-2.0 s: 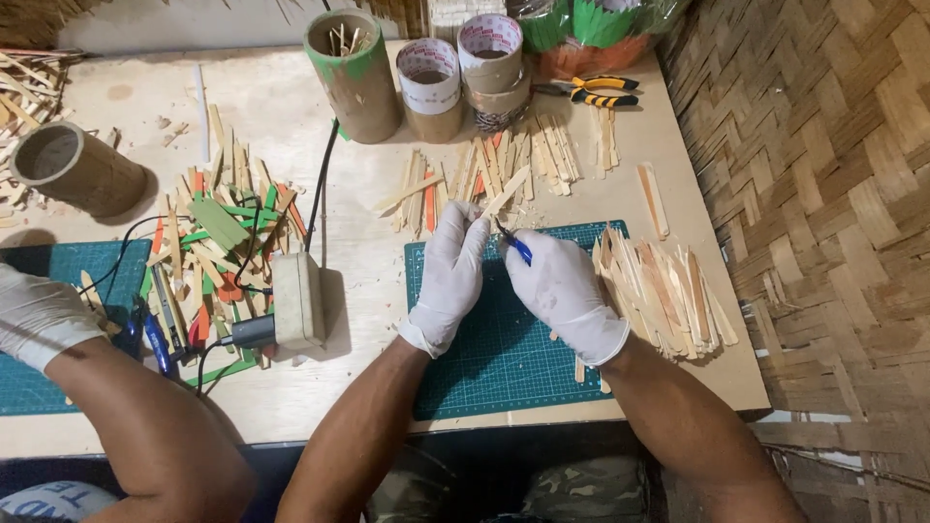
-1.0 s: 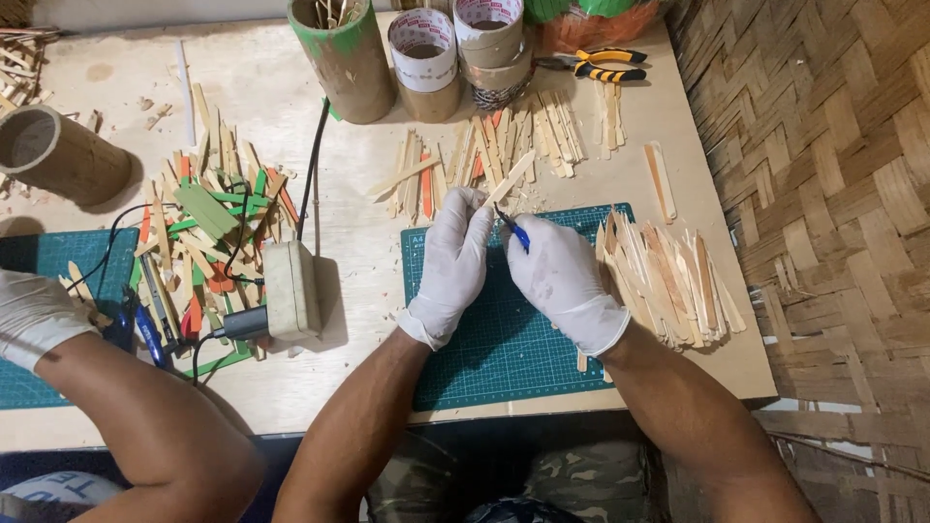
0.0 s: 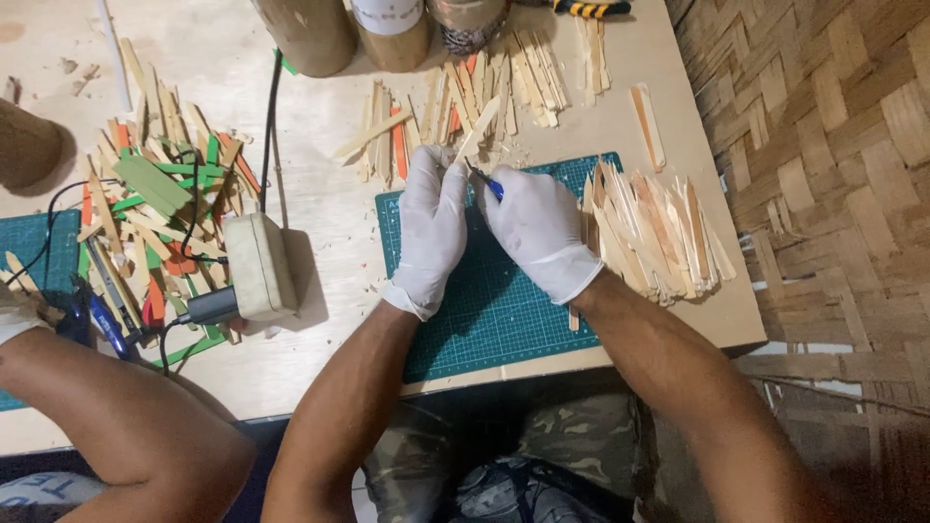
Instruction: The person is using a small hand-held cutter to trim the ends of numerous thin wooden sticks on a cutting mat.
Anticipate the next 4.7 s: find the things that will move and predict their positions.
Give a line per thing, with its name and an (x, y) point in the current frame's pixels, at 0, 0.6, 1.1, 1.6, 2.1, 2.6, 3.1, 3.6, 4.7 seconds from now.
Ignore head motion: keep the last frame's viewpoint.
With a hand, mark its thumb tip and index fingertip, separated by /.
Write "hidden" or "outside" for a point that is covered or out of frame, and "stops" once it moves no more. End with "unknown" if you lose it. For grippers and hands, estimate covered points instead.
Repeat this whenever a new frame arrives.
blue-handled cutter: (490, 183) (522, 174) (546, 148) (565, 130) (590, 121) (570, 135) (582, 145) (554, 164) (516, 175)
notched wooden stick: (477, 131) (454, 149) (477, 172) (505, 185) (474, 158) (480, 160) (502, 176) (496, 176) (345, 119)
left hand: (458, 164)/(462, 169) (444, 157)/(429, 179) (465, 184)/(476, 203) (502, 178)/(511, 187) (467, 159)/(466, 155) (484, 169)/(476, 151) (499, 181)/(492, 163) (491, 181)/(486, 165) (327, 131)/(328, 132)
right hand: (482, 174)/(502, 198) (488, 163)/(504, 189) (493, 165)/(501, 154) (514, 147)/(529, 156) (544, 109)/(553, 133) (521, 143)/(530, 155) (517, 125)/(534, 112) (492, 154)/(505, 144) (484, 178)/(501, 172)

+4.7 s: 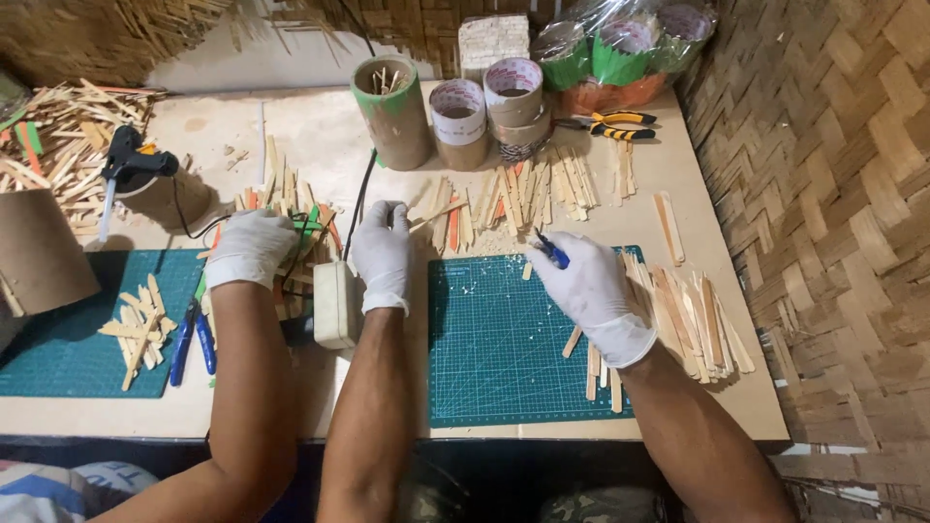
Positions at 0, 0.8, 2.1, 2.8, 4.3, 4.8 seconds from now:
blue-handled cutter: (552, 253) (605, 230) (694, 274) (772, 397) (743, 371) (795, 386)
notched wooden stick: (418, 200) (541, 250) (544, 246) (568, 239) (580, 256) (584, 252)
left hand: (404, 208)/(404, 210) (528, 276)/(520, 277) (547, 266)/(545, 265) (574, 248)/(581, 251) (587, 252)/(599, 261) (589, 260)/(595, 273)
right hand: (525, 253)/(540, 249) (583, 218)/(596, 216) (661, 259)/(640, 265) (724, 378)/(738, 372) (707, 365)/(720, 373) (746, 370)/(760, 371)

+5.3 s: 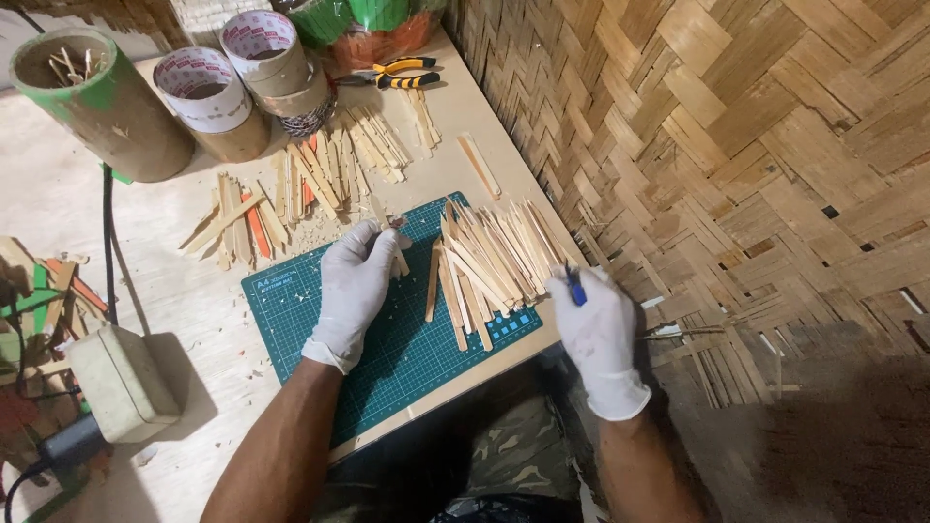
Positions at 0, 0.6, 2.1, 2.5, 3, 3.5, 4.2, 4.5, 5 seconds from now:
blue-handled cutter: (574, 286) (546, 258) (492, 174) (563, 241) (569, 271) (582, 267) (579, 275) (579, 290) (580, 297)
right hand: (547, 280)/(553, 289) (527, 260)/(540, 259) (495, 184)/(509, 188) (543, 249)/(549, 258) (536, 279)/(548, 278) (557, 273)/(562, 276) (564, 281)/(572, 282) (557, 298)/(571, 292) (560, 283)/(569, 285)

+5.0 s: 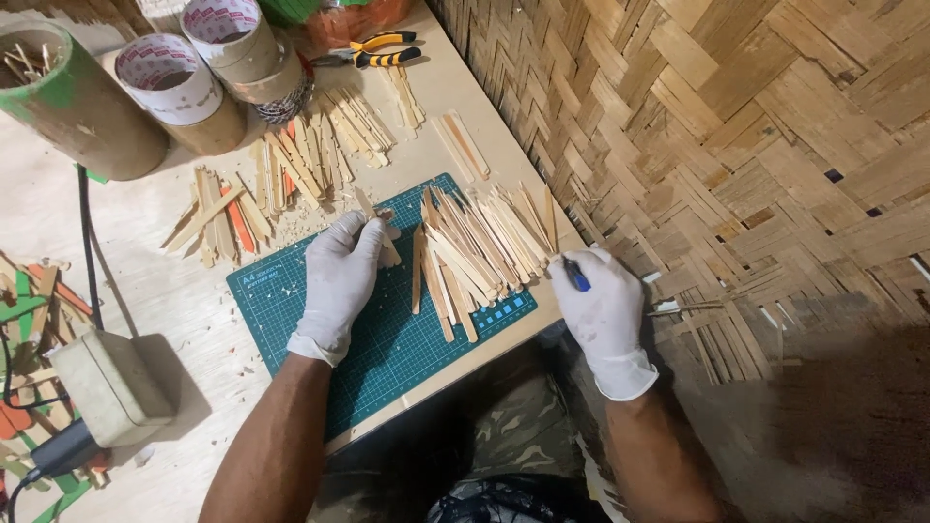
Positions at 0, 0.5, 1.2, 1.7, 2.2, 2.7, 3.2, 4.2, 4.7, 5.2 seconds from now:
blue-handled cutter: (574, 273) (611, 249) (398, 233) (399, 195) (380, 186) (374, 198) (369, 199) (371, 198) (356, 211) (346, 239)
notched wooden stick: (375, 222) (373, 222) (267, 205) (312, 211) (345, 219) (341, 217) (335, 214) (331, 217) (290, 200) (307, 240)
plain wooden stick: (535, 232) (523, 223) (314, 201) (341, 199) (351, 214) (346, 213) (339, 210) (337, 212) (308, 213) (283, 210)
left hand: (378, 224)/(389, 220) (377, 216)/(386, 220) (289, 202)/(298, 197) (318, 212)/(323, 222) (340, 226)/(340, 217) (337, 230)/(340, 214) (336, 236)/(349, 221) (348, 231)/(350, 224) (304, 202)/(316, 213) (277, 198)/(289, 198)
right hand: (553, 259)/(563, 261) (547, 266)/(561, 254) (352, 241)/(366, 239) (349, 205)/(369, 216) (347, 205)/(355, 205) (343, 213)/(347, 207) (342, 211)/(346, 212) (331, 209)/(345, 207) (324, 229)/(334, 211) (326, 249)/(325, 230)

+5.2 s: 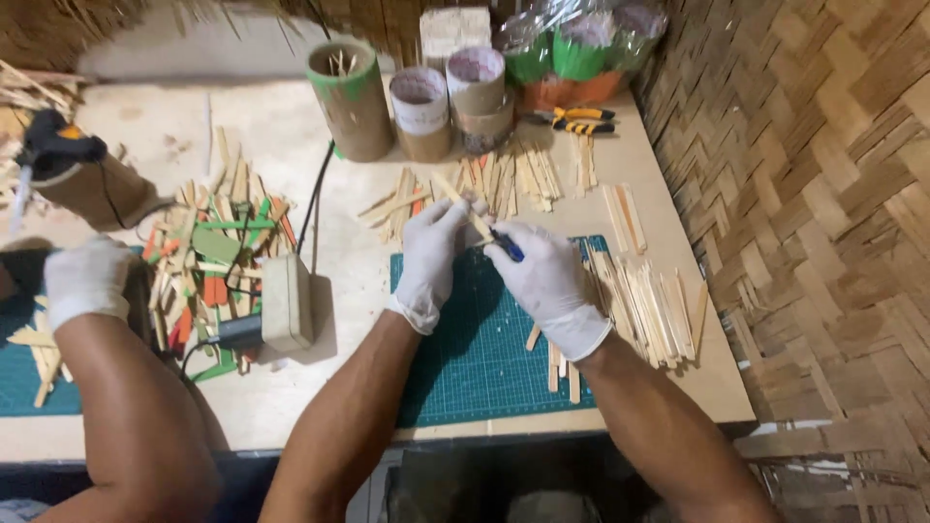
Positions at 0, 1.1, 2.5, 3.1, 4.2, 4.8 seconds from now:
blue-handled cutter: (507, 245) (525, 237) (532, 237) (538, 235) (563, 213) (576, 207)
plain wooden stick: (465, 208) (485, 219) (470, 202) (475, 210) (519, 221) (522, 218)
left hand: (468, 196)/(474, 200) (473, 199)/(484, 205) (464, 195)/(469, 205) (469, 196)/(477, 211) (503, 235)/(512, 243) (517, 239)/(513, 230)
right hand: (488, 248)/(495, 232) (486, 239)/(500, 227) (490, 229)/(507, 218) (489, 229)/(506, 214) (521, 213)/(529, 213) (535, 201)/(543, 202)

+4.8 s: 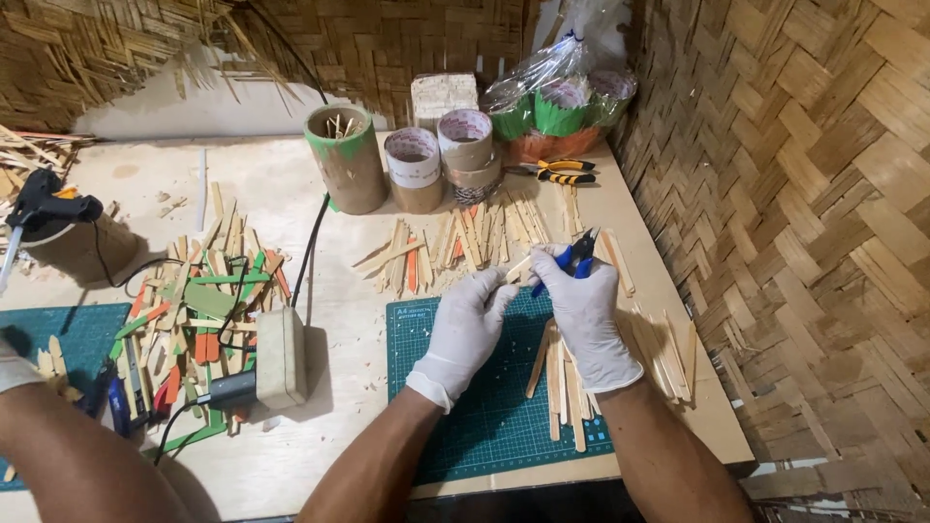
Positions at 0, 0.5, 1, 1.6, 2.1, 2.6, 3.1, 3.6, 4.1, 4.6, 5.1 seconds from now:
blue-handled cutter: (573, 257) (572, 258) (536, 264) (506, 284) stops
plain wooden stick: (520, 269) (519, 270) (479, 242) (482, 242) (488, 248) stops
left hand: (517, 290)/(512, 281) (511, 288)/(513, 285) (467, 263)/(474, 266) (469, 262)/(476, 256) (474, 267)/(480, 258) (476, 268)/(482, 261) (476, 268)/(485, 262) (477, 271)/(484, 264) (474, 268)/(483, 262) (475, 267)/(486, 264) (473, 271)/(478, 259)
right hand: (532, 252)/(540, 252) (526, 253)/(534, 253) (501, 263)/(503, 273) (478, 277)/(501, 306) (487, 283)/(501, 305) (486, 282)/(500, 303) (481, 298)/(499, 302) (492, 291)/(505, 301) (477, 297)/(504, 298) (495, 284)/(509, 298) (499, 284)/(507, 288)

